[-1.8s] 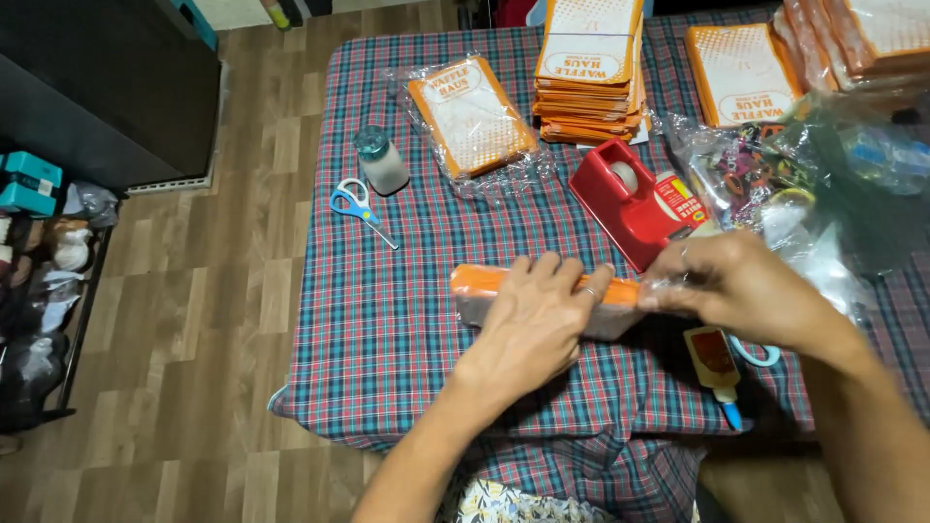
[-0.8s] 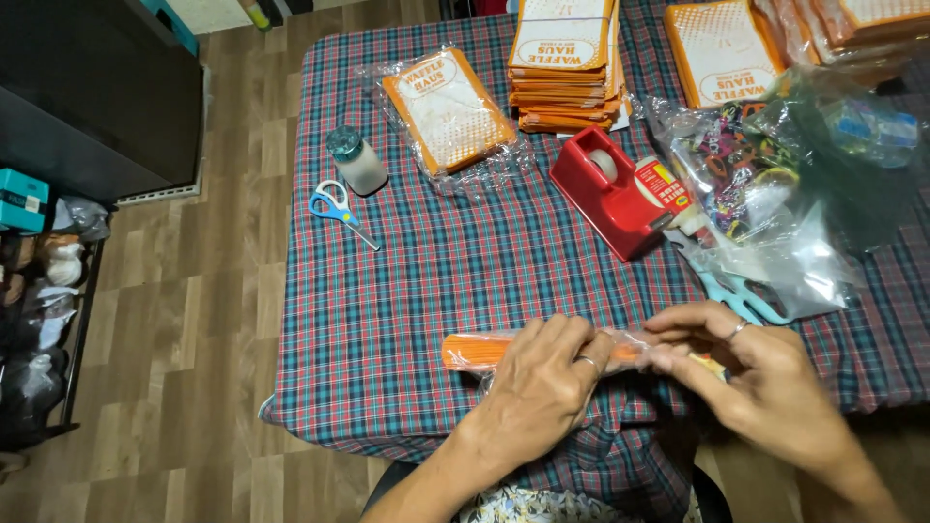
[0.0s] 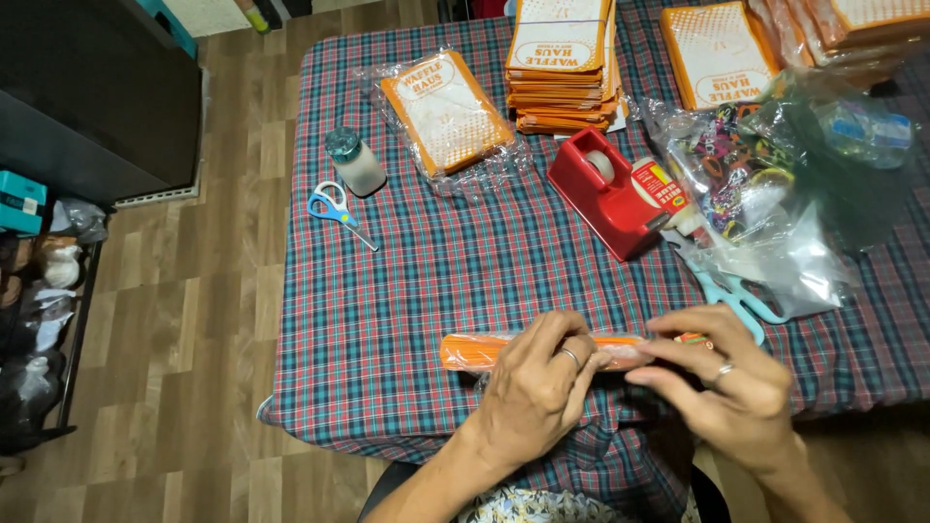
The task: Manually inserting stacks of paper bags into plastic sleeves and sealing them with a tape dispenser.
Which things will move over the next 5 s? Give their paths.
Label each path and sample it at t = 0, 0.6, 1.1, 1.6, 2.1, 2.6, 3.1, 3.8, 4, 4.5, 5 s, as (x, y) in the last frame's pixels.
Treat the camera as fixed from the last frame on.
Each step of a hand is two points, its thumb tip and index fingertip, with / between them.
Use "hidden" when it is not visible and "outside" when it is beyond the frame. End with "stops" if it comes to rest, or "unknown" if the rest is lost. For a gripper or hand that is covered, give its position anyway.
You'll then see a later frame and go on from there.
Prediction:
left hand: (606, 348)/(587, 353) (617, 361)/(588, 368) (623, 371)/(618, 345) (608, 343)/(586, 340) (613, 345)/(598, 346) (622, 339)/(598, 342) (617, 337)/(597, 339) (620, 347)/(598, 344) (621, 346)/(593, 347) (612, 343)/(593, 337) (611, 366)/(610, 340)
right hand: (632, 371)/(640, 344) (636, 363)/(624, 359) (637, 358)/(633, 356) (619, 370)/(623, 333) (614, 359)/(622, 340) (604, 355)/(616, 335) (630, 352)/(638, 336) (638, 362)/(657, 338) (643, 355)/(647, 350) (622, 365)/(631, 340) (620, 359)/(620, 347)

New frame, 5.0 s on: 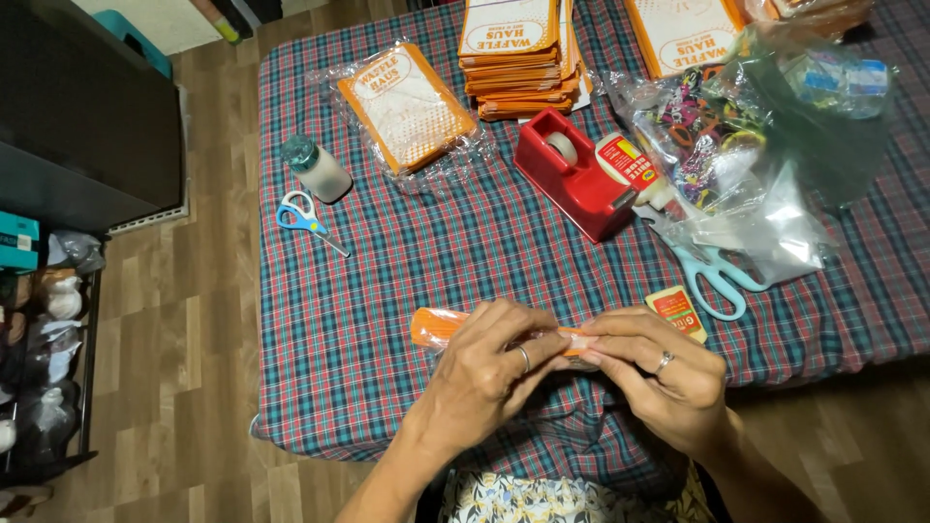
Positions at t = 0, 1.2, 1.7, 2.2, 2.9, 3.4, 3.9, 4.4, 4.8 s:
stack of orange and white paper bags in plastic sleeve: (511, 338) (512, 335) (512, 337) (510, 336) (510, 341) (501, 336) (501, 337) (492, 316) (522, 285)
left hand: (571, 362)/(569, 335) (564, 323)/(558, 299) (570, 359)/(577, 332) (571, 354)/(573, 336) (563, 309)/(559, 302) (547, 291)/(543, 289) (548, 290)/(541, 290) (542, 275)/(531, 269) (466, 237)/(472, 236)
right hand: (581, 352)/(579, 341) (588, 342)/(588, 337) (586, 369)/(592, 329) (590, 355)/(601, 343) (573, 317)/(582, 290) (527, 360)/(551, 286) (526, 367)/(552, 289) (534, 395)/(583, 257) (577, 358)/(598, 274)

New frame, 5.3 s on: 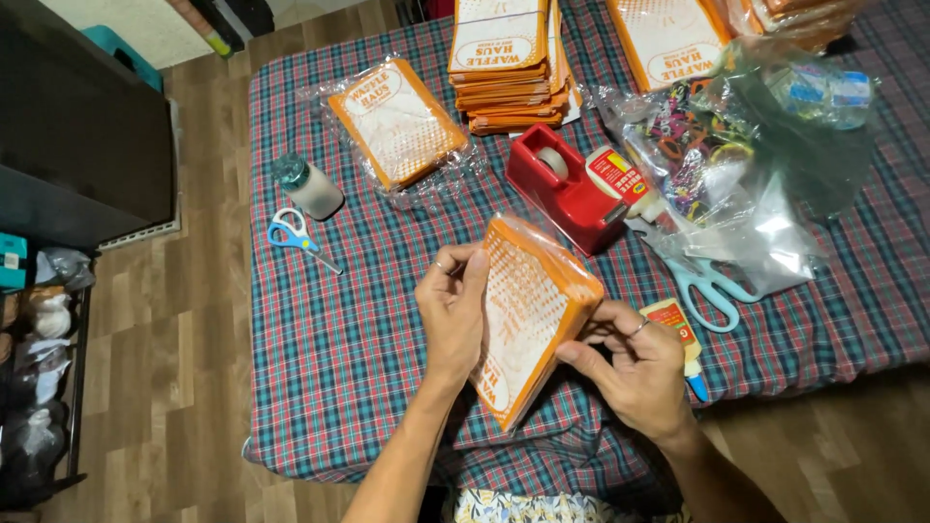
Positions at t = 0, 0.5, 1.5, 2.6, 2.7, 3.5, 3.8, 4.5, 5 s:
stack of orange and white paper bags in plastic sleeve: (526, 317) (516, 324) (518, 363) (516, 369) (517, 369) (515, 367) (513, 365) stops
left hand: (483, 255)/(490, 260) (497, 313)/(502, 295) (583, 372)/(580, 356) (582, 391)/(595, 366) (579, 387)/(592, 367) (589, 379)/(585, 363) (590, 376)/(584, 361) (590, 372)/(585, 356) (591, 372)/(589, 353)
right hand: (559, 352)/(569, 311) (564, 362)/(581, 299) (617, 374)/(613, 353) (599, 375)/(597, 367) (601, 380)/(601, 375) (612, 197)/(617, 206) (633, 206)/(629, 214) (643, 234)/(642, 235) (624, 236)/(628, 234)

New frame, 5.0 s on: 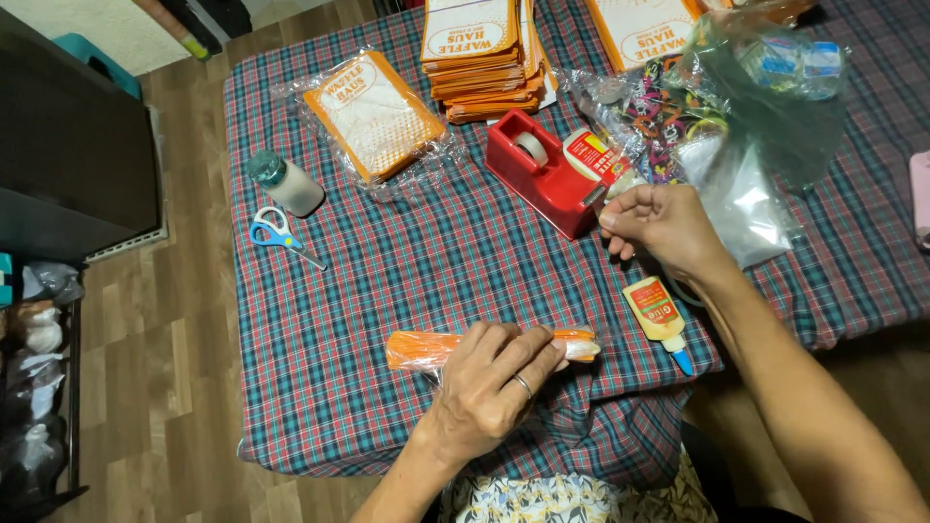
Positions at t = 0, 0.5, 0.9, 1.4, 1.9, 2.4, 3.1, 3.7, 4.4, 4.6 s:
stack of orange and white paper bags in plastic sleeve: (491, 350) (478, 338) (475, 334) (477, 330) (484, 351) (492, 385) (482, 355) (514, 357) (517, 362) (520, 365)
left hand: (565, 359)/(561, 340) (551, 344)/(546, 327) (542, 331)/(536, 324) (539, 312)/(524, 326) (561, 363)/(531, 366) (571, 417)/(558, 408) (564, 367)/(546, 365) (511, 355)/(500, 346) (532, 377)/(516, 366) (531, 372)/(514, 369)
right hand: (600, 221)/(605, 219) (673, 309)/(648, 318) (587, 341)/(587, 337) (585, 323)/(581, 320) (610, 360)/(601, 362) (614, 366)/(604, 367) (604, 303)/(582, 309) (585, 369)/(578, 335) (565, 368)/(552, 357) (556, 367)/(558, 364)

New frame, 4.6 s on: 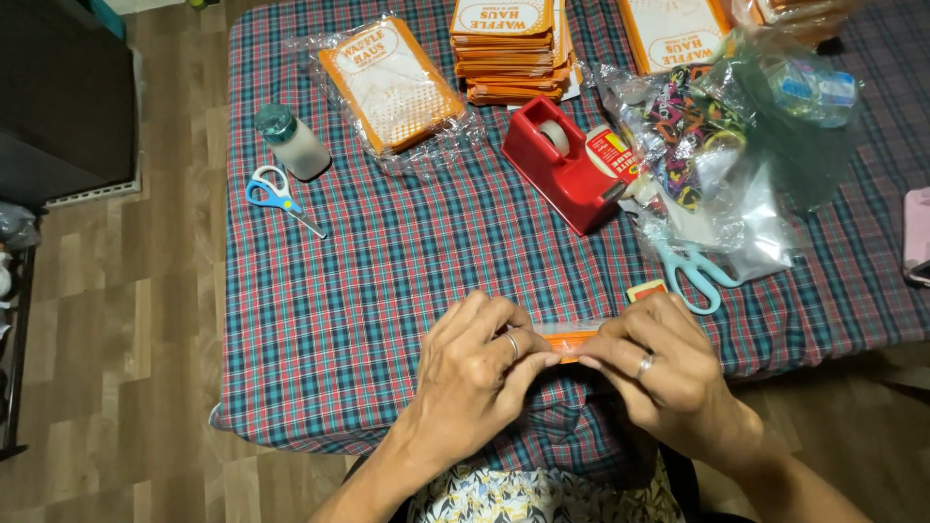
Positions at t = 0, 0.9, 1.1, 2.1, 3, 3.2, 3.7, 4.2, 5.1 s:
stack of orange and white paper bags in plastic sleeve: (546, 344) (546, 344) (545, 346) (530, 336) (531, 337) (531, 334) (530, 329) (529, 328) (521, 325)
left hand: (560, 352)/(538, 349) (562, 335)/(546, 321) (557, 339)/(551, 328) (551, 351)/(547, 333) (542, 342)/(558, 330) (544, 342)/(553, 331) (546, 339)/(549, 329) (547, 336)/(549, 326) (541, 329)/(541, 323)
right hand: (582, 350)/(584, 347) (583, 339)/(577, 317) (574, 344)/(568, 335) (563, 353)/(560, 337) (602, 178)/(613, 189) (604, 175)/(612, 189) (633, 199)/(632, 201) (631, 216)/(633, 215) (693, 243)/(648, 256)

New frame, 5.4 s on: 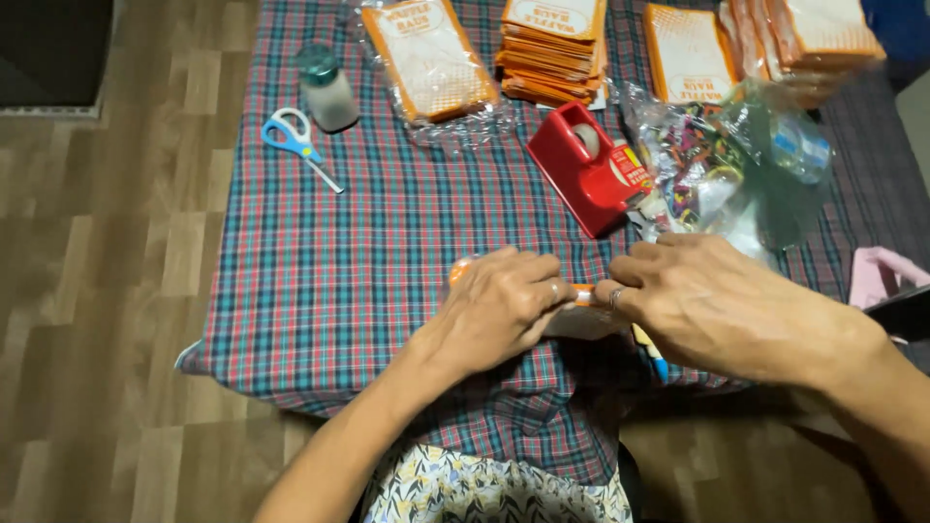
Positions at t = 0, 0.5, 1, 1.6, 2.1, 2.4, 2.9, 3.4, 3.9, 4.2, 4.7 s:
stack of orange and white paper bags in plastic sleeve: (541, 299) (542, 300) (533, 330) (542, 347) (545, 329) (544, 323) (537, 330) stops
left hand: (574, 301)/(566, 297) (561, 296)/(544, 306) (556, 333)/(558, 340) (562, 341)/(562, 357) (554, 334)/(551, 318) (534, 330)/(526, 313) (531, 332)/(534, 297) (526, 318)/(523, 319) stops
right hand: (621, 317)/(623, 306) (601, 309)/(606, 295) (611, 345)/(614, 359) (591, 351)/(590, 321) (580, 352)/(584, 320) (573, 343)/(573, 312) (542, 335)/(555, 331) (604, 272)/(607, 280) (630, 179)/(631, 193) (643, 190)/(640, 197) (662, 223)/(659, 227)

